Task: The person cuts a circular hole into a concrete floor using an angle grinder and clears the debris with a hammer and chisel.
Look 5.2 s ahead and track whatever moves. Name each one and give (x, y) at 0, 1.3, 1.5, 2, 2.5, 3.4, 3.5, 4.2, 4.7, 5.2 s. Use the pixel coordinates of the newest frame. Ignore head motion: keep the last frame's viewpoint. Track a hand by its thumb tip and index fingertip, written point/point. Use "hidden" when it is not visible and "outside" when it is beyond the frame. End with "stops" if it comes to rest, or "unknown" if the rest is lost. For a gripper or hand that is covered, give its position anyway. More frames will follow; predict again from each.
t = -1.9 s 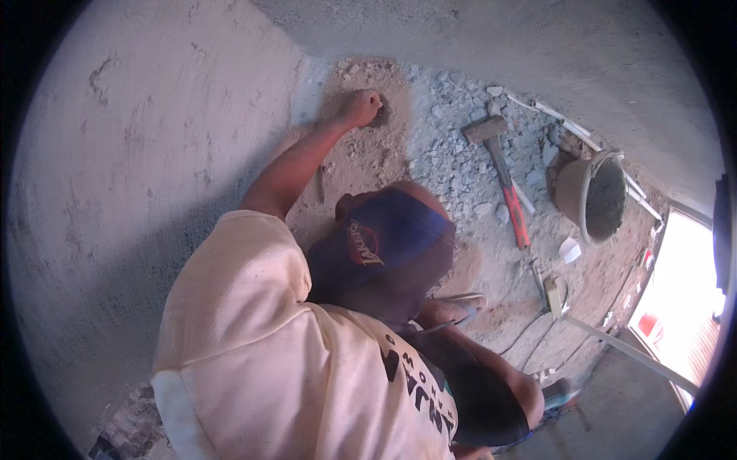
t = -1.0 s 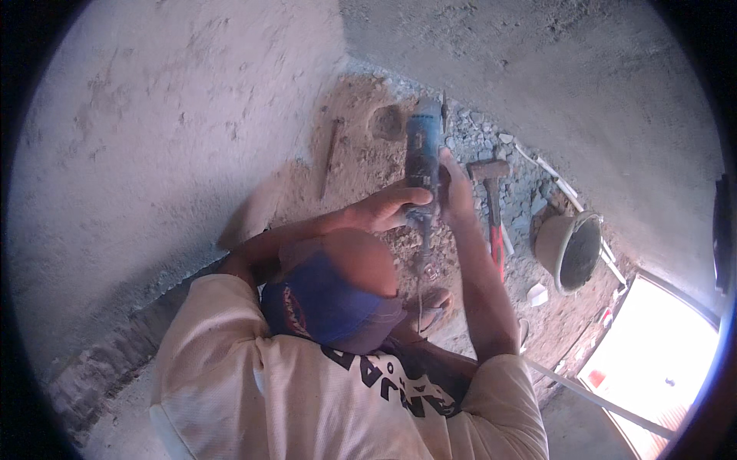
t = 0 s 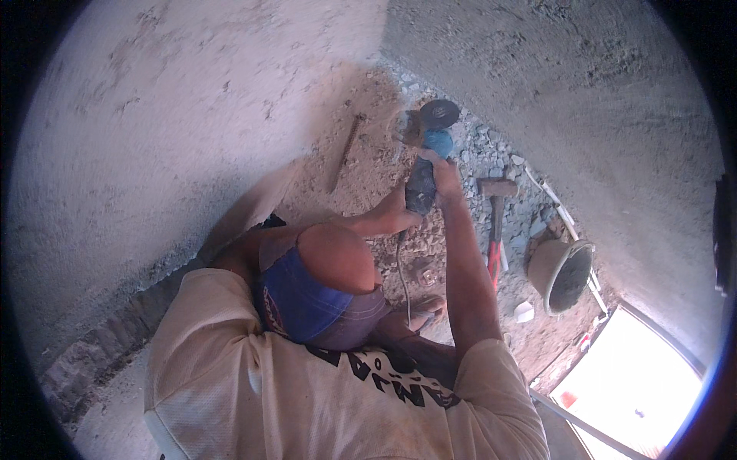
blue and black angle grinder: (431, 155) (424, 156) (421, 174) (448, 170) (457, 175) (437, 147) (426, 144) (416, 147) (405, 145) (389, 155)
left hand: (420, 219)/(417, 193) (442, 201)/(437, 203) (440, 218)/(431, 223) (477, 233)/(463, 237) (462, 320)/(454, 332) (466, 269)/(439, 263) (456, 252)/(427, 244) (439, 243)/(421, 233) (428, 220)/(414, 217) (418, 192)/(418, 189)
right hand: (424, 154)/(424, 156) (407, 164)/(412, 169) (405, 194)/(403, 191) (431, 187)/(439, 187) (452, 190)/(454, 191) (430, 148)/(427, 159) (418, 145)/(416, 156) (413, 147)/(404, 155) (400, 144)/(394, 147) (377, 144)/(387, 146)

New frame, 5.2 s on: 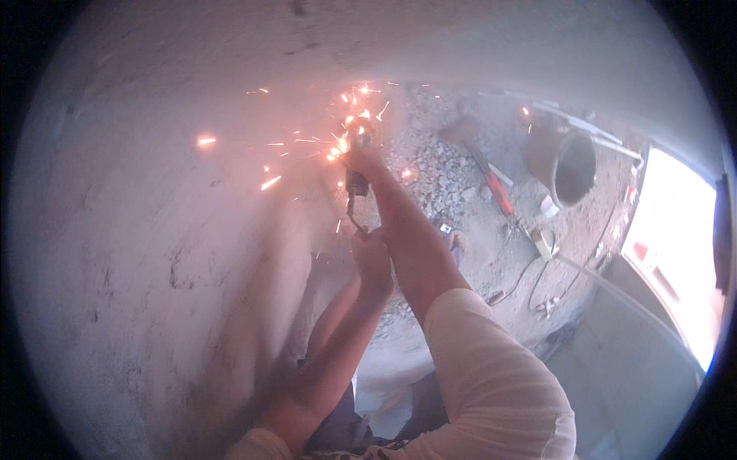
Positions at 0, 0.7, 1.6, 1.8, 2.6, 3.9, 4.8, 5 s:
left hand: (382, 229)/(382, 221) (339, 180)/(343, 186) (346, 164)/(354, 179) (343, 165)/(353, 180) (336, 168)/(350, 182) (339, 160)/(347, 178) stops
right hand: (343, 156)/(353, 147) (338, 157)/(352, 157) (337, 155)/(360, 153) (336, 156)/(361, 155) (338, 155)/(345, 162) stops

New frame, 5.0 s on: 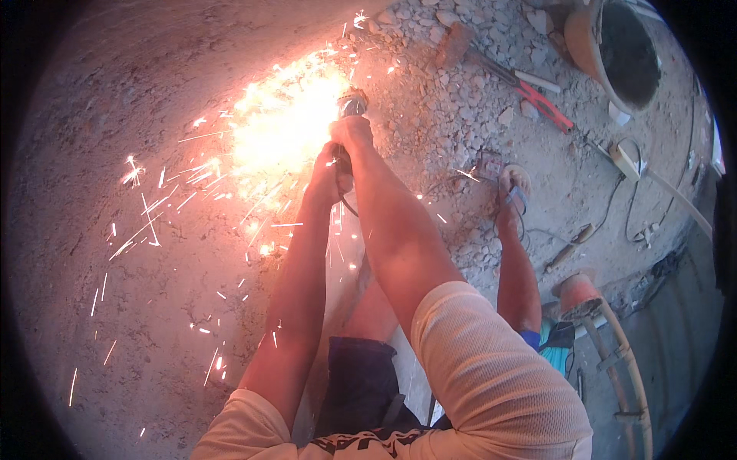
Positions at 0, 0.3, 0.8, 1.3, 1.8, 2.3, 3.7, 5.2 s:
blue and black angle grinder: (349, 124) (349, 122) (348, 121) (345, 121) (347, 122) (347, 122) (338, 143) (340, 122)
left hand: (335, 143)/(346, 153) (334, 138)/(345, 151) (332, 135)/(344, 148) (329, 134)/(344, 142) (330, 138)/(345, 150) (330, 135)/(342, 150) (348, 173)/(345, 184) (354, 151)/(343, 163)
right hand: (335, 129)/(351, 133) (334, 127)/(351, 129) (331, 127)/(358, 126) (333, 125)/(352, 126) (332, 128)/(347, 130) (329, 128)/(357, 127) (323, 151)/(324, 159) (328, 129)/(324, 131)

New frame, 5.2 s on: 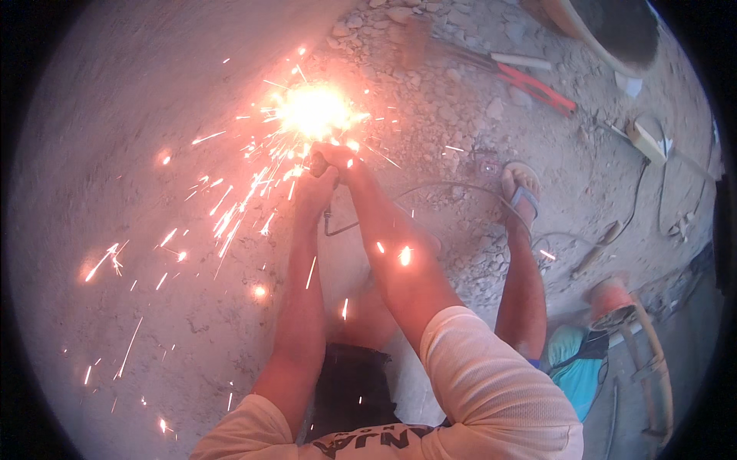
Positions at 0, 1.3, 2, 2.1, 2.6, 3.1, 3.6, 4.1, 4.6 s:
blue and black angle grinder: (321, 144) (318, 145) (319, 143) (322, 142) (326, 140) (319, 143) (322, 141) (314, 143) (347, 188)
left hand: (333, 172)/(328, 184) (331, 169)/(326, 178) (334, 164)/(329, 179) (334, 163)/(328, 173) (337, 161)/(327, 165) (331, 159)/(321, 157) (326, 162)/(318, 158) (325, 165)/(318, 158) (358, 230)/(345, 228)

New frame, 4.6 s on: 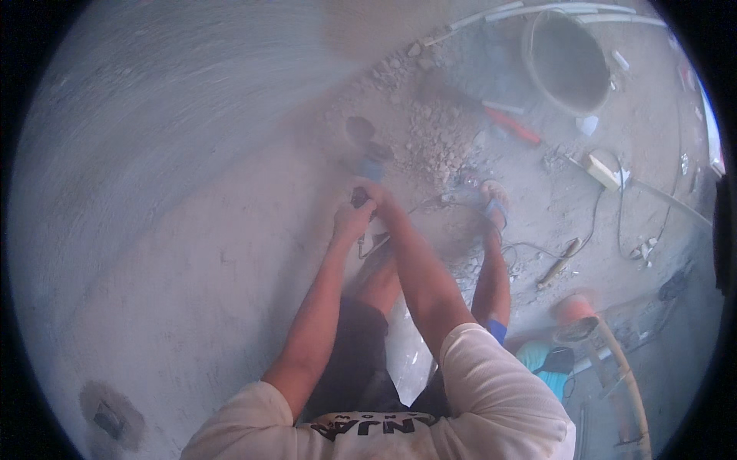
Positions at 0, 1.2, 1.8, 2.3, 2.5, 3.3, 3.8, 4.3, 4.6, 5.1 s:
blue and black angle grinder: (368, 178) (377, 141) (354, 151) (353, 152) (354, 150) (358, 145) stops
left hand: (375, 204)/(362, 207) (404, 158)/(406, 156) (369, 166)/(371, 169) (364, 167)/(365, 170) (365, 166)/(366, 170) (368, 156)/(369, 160) (368, 152)/(370, 156) stops
right hand: (355, 184)/(352, 185) (376, 145)/(378, 147) (345, 156)/(346, 157) (339, 157)/(340, 158) (340, 155)/(341, 156) (343, 144)/(346, 144) (347, 142)/(349, 139) (344, 140)/(343, 138) (342, 136)/(341, 133) (342, 131)/(341, 130)

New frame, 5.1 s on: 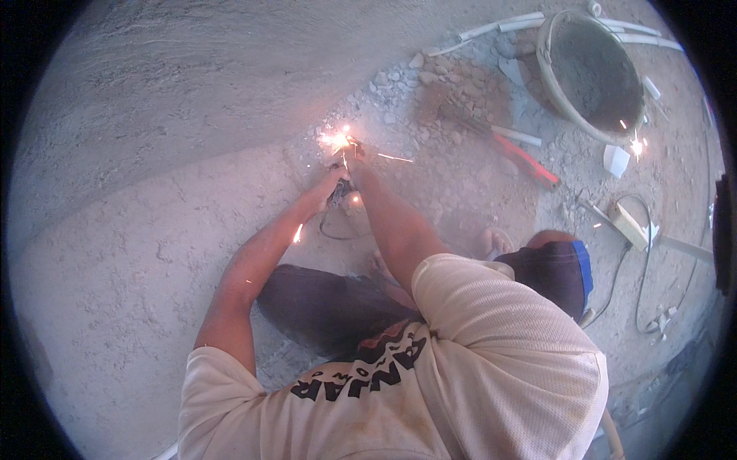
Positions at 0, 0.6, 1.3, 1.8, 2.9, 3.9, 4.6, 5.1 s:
blue and black angle grinder: (344, 170) (346, 166) (332, 178) (375, 155) (392, 154) (426, 152) (431, 158) (463, 137)
left hand: (349, 172)/(349, 175) (347, 172)/(349, 171) (337, 199)/(341, 204) (340, 194)/(340, 195) (416, 210)/(412, 198) (439, 228)/(432, 210) (441, 222)/(429, 200) (432, 188)/(422, 178)
right hand: (324, 148)/(325, 147) (321, 137)/(322, 137) (310, 178)/(313, 179) (360, 155)/(368, 154) (380, 152)/(391, 154) (409, 155)/(424, 156) (420, 162)/(430, 163) (450, 145)/(464, 136)

